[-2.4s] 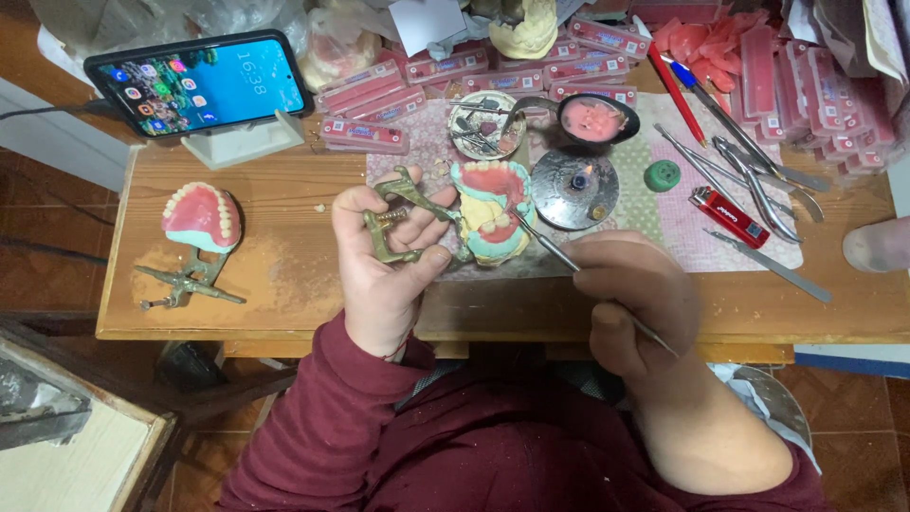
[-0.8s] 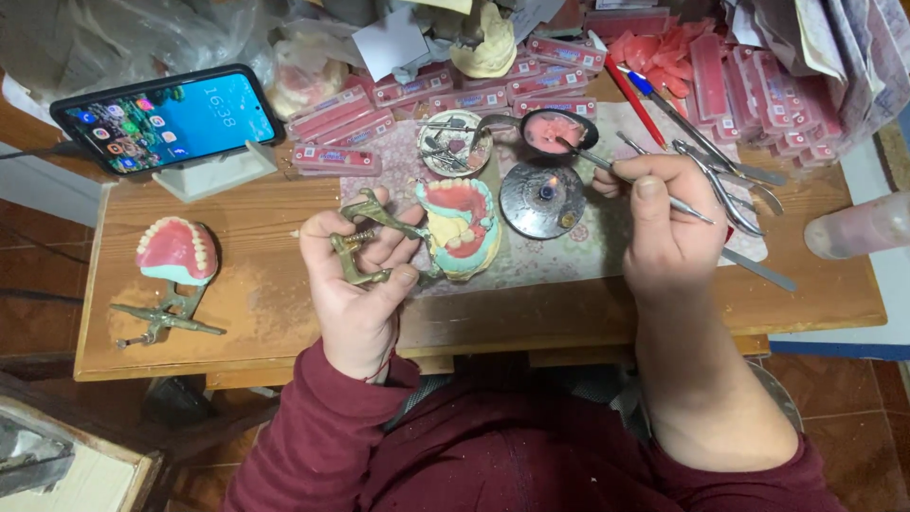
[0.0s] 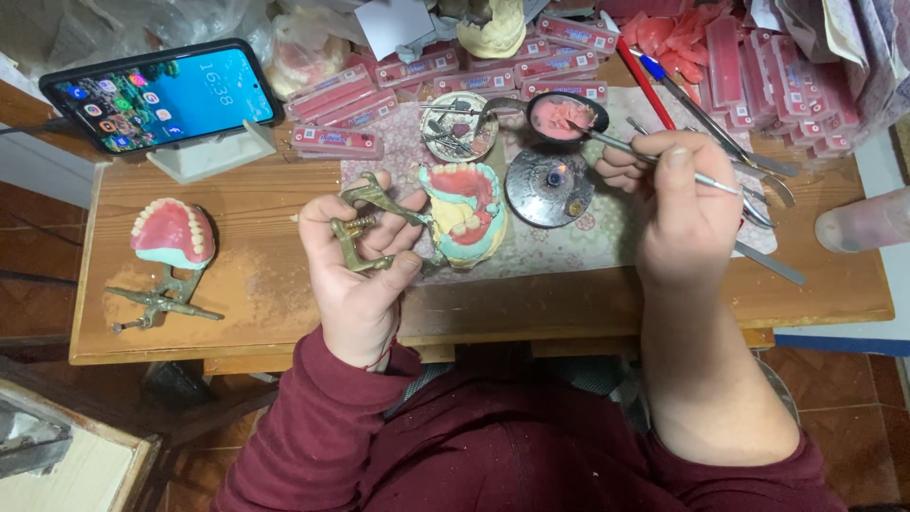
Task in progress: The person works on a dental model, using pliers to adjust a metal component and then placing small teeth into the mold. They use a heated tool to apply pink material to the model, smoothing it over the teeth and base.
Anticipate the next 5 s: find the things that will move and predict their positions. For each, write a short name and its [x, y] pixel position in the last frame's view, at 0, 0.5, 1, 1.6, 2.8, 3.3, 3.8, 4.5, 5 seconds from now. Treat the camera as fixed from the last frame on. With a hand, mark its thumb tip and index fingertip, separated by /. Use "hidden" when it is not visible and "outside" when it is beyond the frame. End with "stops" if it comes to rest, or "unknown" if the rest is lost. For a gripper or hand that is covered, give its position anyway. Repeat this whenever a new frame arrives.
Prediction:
metal wax spatula: [654, 159] [664, 156] [653, 178] [571, 262] [545, 303] [568, 305] [549, 307] [541, 307] [549, 302]
right hand: [680, 147]/[642, 154] [710, 141]/[659, 142] [693, 158]/[654, 166] [602, 284]/[573, 258] [535, 341]/[533, 303] [560, 331]/[560, 300] [540, 349]/[543, 304] [527, 336]/[534, 303] [545, 346]/[545, 297]

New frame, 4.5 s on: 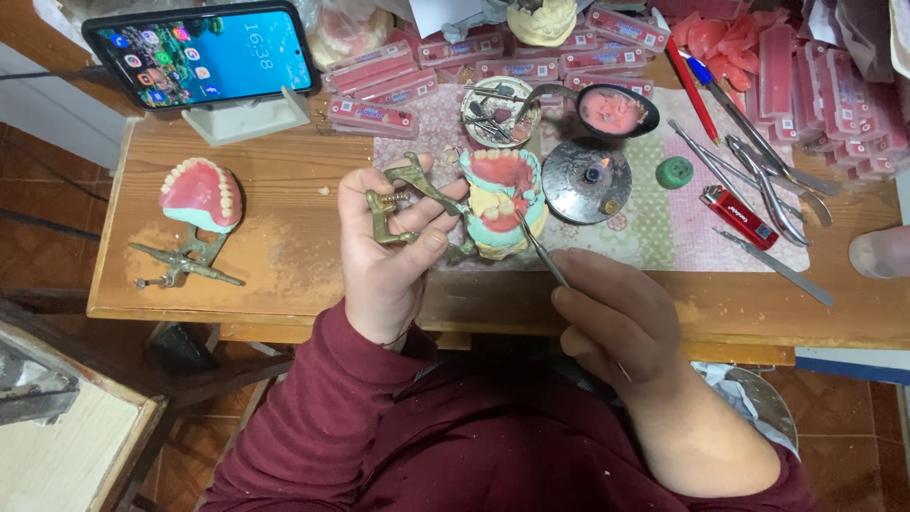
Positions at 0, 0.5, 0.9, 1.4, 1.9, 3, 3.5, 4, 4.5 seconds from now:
metal wax spatula: [572, 293] [581, 288] [589, 296] [582, 299] [582, 293] [579, 299] [573, 299] [575, 300] [682, 203]
right hand: [555, 321]/[564, 288] [574, 331]/[576, 283] [582, 338]/[582, 292] [579, 343]/[576, 297] [575, 336]/[577, 290] [574, 344]/[573, 294] [563, 326]/[566, 294] [572, 341]/[569, 296] [735, 189]/[685, 184]

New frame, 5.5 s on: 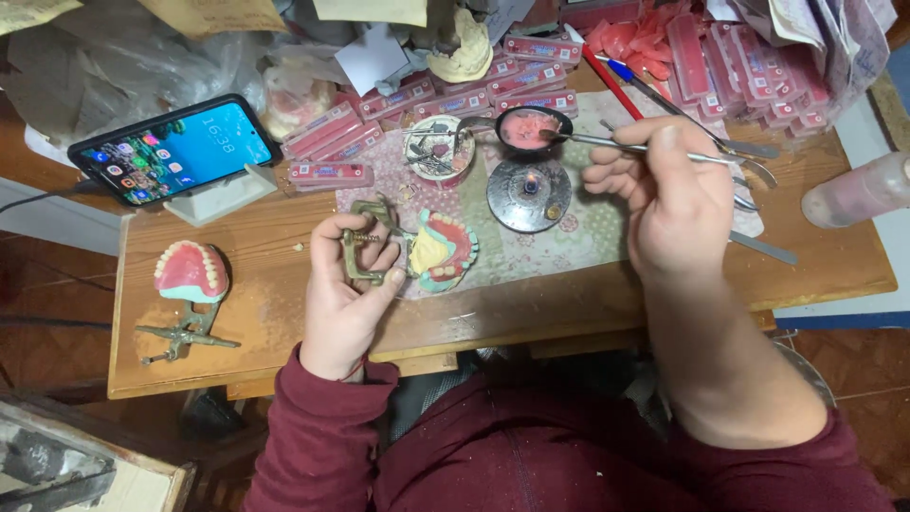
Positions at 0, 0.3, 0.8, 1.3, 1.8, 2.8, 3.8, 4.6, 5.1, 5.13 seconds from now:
metal wax spatula: [640, 148] [622, 155] [634, 191] [602, 217] [631, 218] stops
small artificial tooth: [297, 246] [297, 246] [297, 246] [297, 246] [354, 265] [471, 302] [478, 313] [484, 327] [415, 321] [399, 316]
left hand: [406, 282]/[366, 229] [387, 266]/[345, 202] [389, 265]/[334, 198] [257, 332]/[255, 303] [276, 272]/[284, 256] [469, 333]/[466, 309] [477, 340]/[472, 325] [474, 358]/[472, 345] [421, 339]/[405, 338] [407, 336]/[389, 336]
right hand: [670, 128]/[629, 137] [637, 140]/[611, 144] [642, 231]/[630, 171] [636, 226]/[631, 220] [660, 242]/[648, 248] [482, 317]/[480, 316] [490, 328]/[487, 334] [493, 344]/[488, 343] [575, 235]/[567, 234] [584, 205]/[578, 208]

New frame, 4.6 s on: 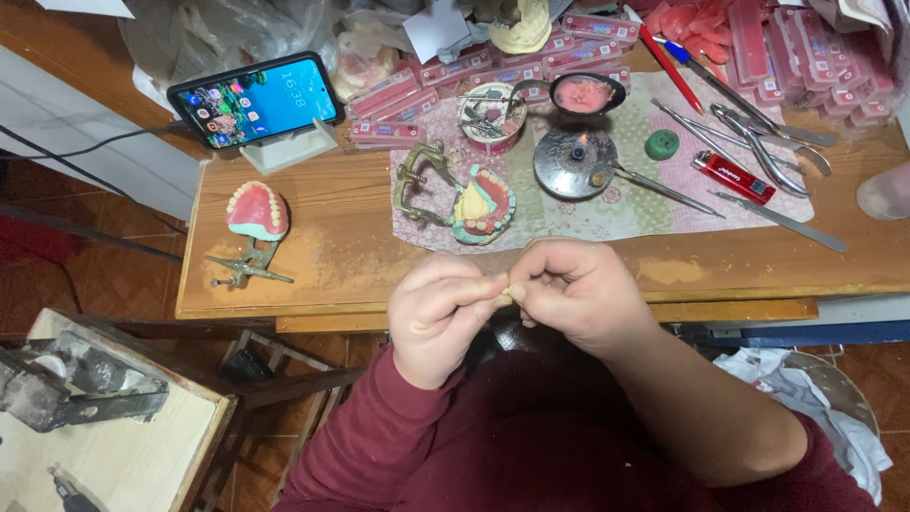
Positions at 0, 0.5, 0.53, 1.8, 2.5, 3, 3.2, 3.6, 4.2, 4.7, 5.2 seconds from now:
small artificial tooth: [510, 292] [445, 279] [431, 274] [442, 264] [509, 269] [504, 233] stops
left hand: [498, 296]/[497, 281] [451, 275]/[437, 271] [439, 271]/[423, 268] [437, 271]/[422, 266] [493, 298]/[492, 276] [484, 247]/[470, 212] stops
right hand: [517, 292]/[512, 292] [603, 194]/[596, 192] [614, 165]/[609, 169] [567, 169]/[570, 148] [513, 265]/[510, 258] [499, 235]/[499, 217] [493, 237]/[495, 219] stops

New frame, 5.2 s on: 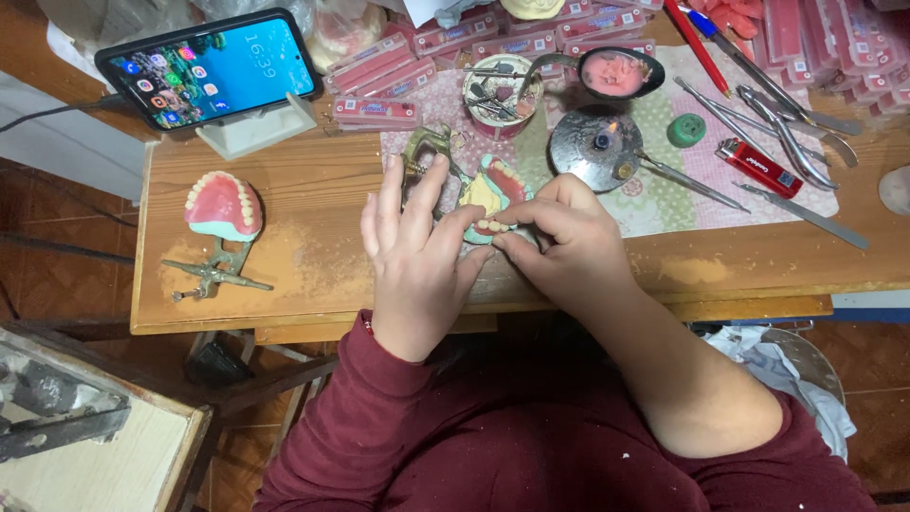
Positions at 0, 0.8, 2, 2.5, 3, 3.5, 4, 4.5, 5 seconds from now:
dental model on brass articulator: [476, 191] [476, 191] [480, 228] [477, 239] [478, 240] [505, 244] [503, 258] [475, 215] [500, 184]
metal wax spatula: [691, 183] [691, 183] [691, 183] [691, 183] [691, 183] [691, 183] [685, 178] [675, 180] [681, 137]
left hand: [489, 247]/[475, 211] [489, 254]/[476, 207] [467, 282]/[391, 160] [474, 295]/[405, 165] [491, 306]/[394, 180] [503, 293]/[479, 238] [505, 295]/[501, 255] [489, 261]/[466, 215] [504, 225]/[499, 187]
right hand: [500, 240]/[498, 215] [500, 239]/[501, 215] [511, 272]/[545, 167] [509, 290]/[549, 193] [524, 275]/[544, 179] [572, 247]/[566, 163] [705, 188]/[726, 166] [681, 192]/[690, 159] [716, 117]/[668, 119]

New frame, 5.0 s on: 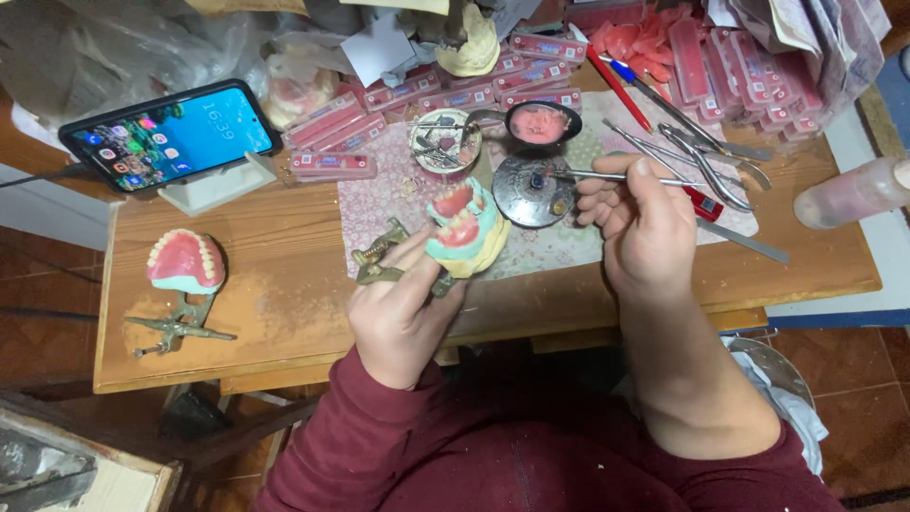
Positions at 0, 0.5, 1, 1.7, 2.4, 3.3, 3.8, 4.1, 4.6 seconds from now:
metal wax spatula: [623, 178] [629, 179] [635, 151] [624, 154] [630, 154] [629, 154] [626, 155] [630, 149] [633, 146]
right hand: [645, 164]/[605, 166] [658, 162]/[617, 167] [649, 141]/[625, 137] [639, 140]/[614, 140] [639, 146]/[615, 145] [639, 147]/[616, 144] [633, 149]/[609, 145] [640, 139]/[614, 138] [655, 138]/[622, 133]

